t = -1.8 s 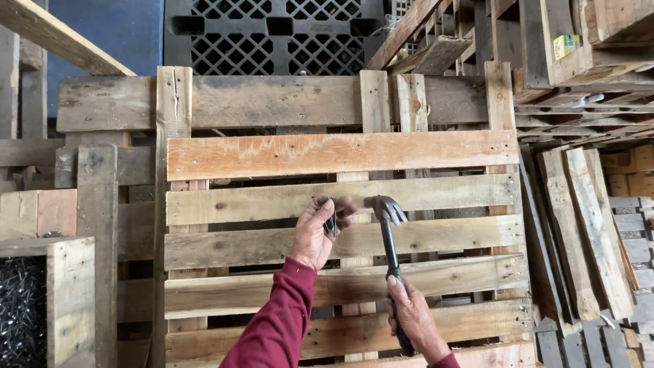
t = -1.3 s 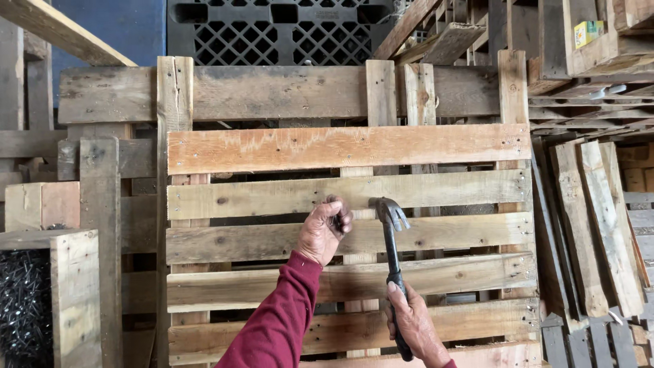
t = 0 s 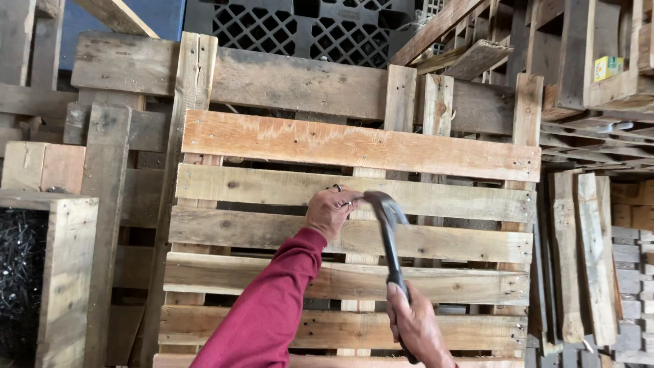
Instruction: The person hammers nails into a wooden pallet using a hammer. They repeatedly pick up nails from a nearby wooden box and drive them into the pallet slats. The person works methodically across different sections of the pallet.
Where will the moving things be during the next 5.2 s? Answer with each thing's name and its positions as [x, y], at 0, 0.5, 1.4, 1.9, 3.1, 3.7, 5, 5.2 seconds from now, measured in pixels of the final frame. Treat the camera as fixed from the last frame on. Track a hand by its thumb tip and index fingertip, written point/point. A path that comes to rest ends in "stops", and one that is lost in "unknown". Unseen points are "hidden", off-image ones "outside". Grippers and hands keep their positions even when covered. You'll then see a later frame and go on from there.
claw hammer with black grip: [393, 261] [393, 252] [432, 261] [409, 258] [415, 296] [407, 287] outside [428, 256]
handful of nails: [340, 197] [313, 194] [308, 192] [330, 226] [339, 222] [342, 223] [310, 205] [311, 205]
left hand: [360, 203]/[363, 196] [319, 183]/[319, 183] [312, 182]/[312, 173] [324, 206]/[330, 206] [357, 219]/[356, 215] [361, 223]/[363, 216] [313, 191]/[312, 181] [312, 190]/[310, 179]
right hand: [395, 291]/[392, 303] [405, 273]/[406, 283] [436, 273]/[427, 276] [409, 281]/[404, 296] [407, 325]/[404, 327] [411, 317]/[408, 326] [461, 339]/[441, 333] [427, 297]/[419, 306]

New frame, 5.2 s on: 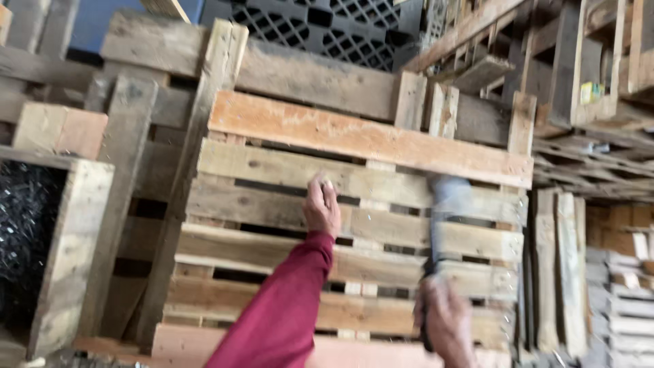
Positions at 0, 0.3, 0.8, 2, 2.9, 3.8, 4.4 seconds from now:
claw hammer with black grip: [434, 245] [426, 266] [405, 307] outside outside [462, 302] [434, 296]
handful of nails: [326, 194] [323, 192] [341, 238] [354, 212] [348, 208] [351, 209] [338, 250]
left hand: [328, 180]/[327, 170] [332, 179]/[329, 181] [344, 213]/[346, 222] [364, 208]/[366, 201] [358, 198]/[355, 206] [355, 190]/[355, 201] [336, 242]/[347, 234]
right hand: [433, 282]/[423, 291] [413, 296]/[408, 302] [398, 325]/[389, 334] outside/[459, 365] outside [432, 338]/[420, 338] [410, 331]/[401, 327]

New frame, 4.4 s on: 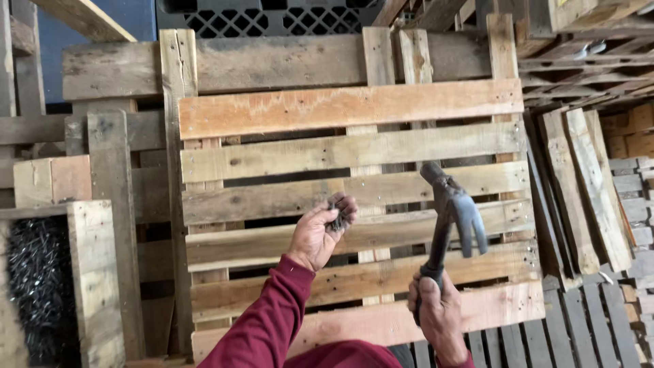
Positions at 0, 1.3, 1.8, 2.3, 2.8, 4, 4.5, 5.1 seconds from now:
claw hammer with black grip: [441, 237] [427, 289] outside outside [584, 333] [408, 282] [404, 291] [397, 301]
handful of nails: [336, 217] [360, 223] [344, 208] [333, 206] [333, 205] [341, 231] [346, 244] [335, 252]
left hand: [333, 209]/[341, 199] [381, 229]/[381, 222] [353, 202]/[355, 194] [344, 198]/[338, 200] [339, 199]/[338, 203] [332, 204]/[341, 208] [340, 224]/[348, 229] [337, 240]/[343, 238]
right hand: [424, 275]/[416, 275] [413, 326]/[403, 329] outside/[491, 351] [564, 366]/[533, 353] outside/[557, 347] [408, 300]/[401, 315] [401, 312]/[395, 328] [390, 329]/[386, 336]

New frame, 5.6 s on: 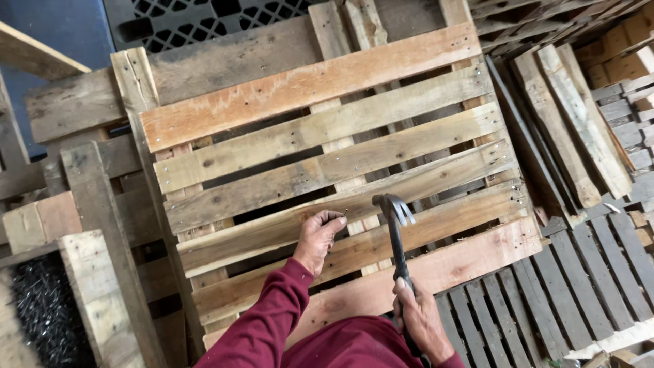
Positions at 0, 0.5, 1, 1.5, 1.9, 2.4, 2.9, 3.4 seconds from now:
claw hammer with black grip: [399, 258] [404, 260] [555, 340] [548, 325] [584, 274] [449, 250] [439, 266] [423, 282]
handful of nails: [325, 223] [336, 209] [305, 180] [301, 183] [302, 180] [304, 195] [337, 249] [339, 232]
left hand: [342, 219]/[341, 220] [357, 208]/[356, 202] [314, 167]/[312, 170] [308, 170]/[303, 172] [306, 169]/[304, 166] [299, 175]/[302, 178] [338, 235]/[340, 241] [356, 226]/[352, 219]
right hand: [398, 283]/[395, 295] [396, 290]/[394, 295] [484, 330]/[468, 314] [483, 285]/[460, 289] [567, 279]/[533, 264] [427, 281]/[421, 285] [428, 300]/[424, 307] [425, 310]/[424, 317]

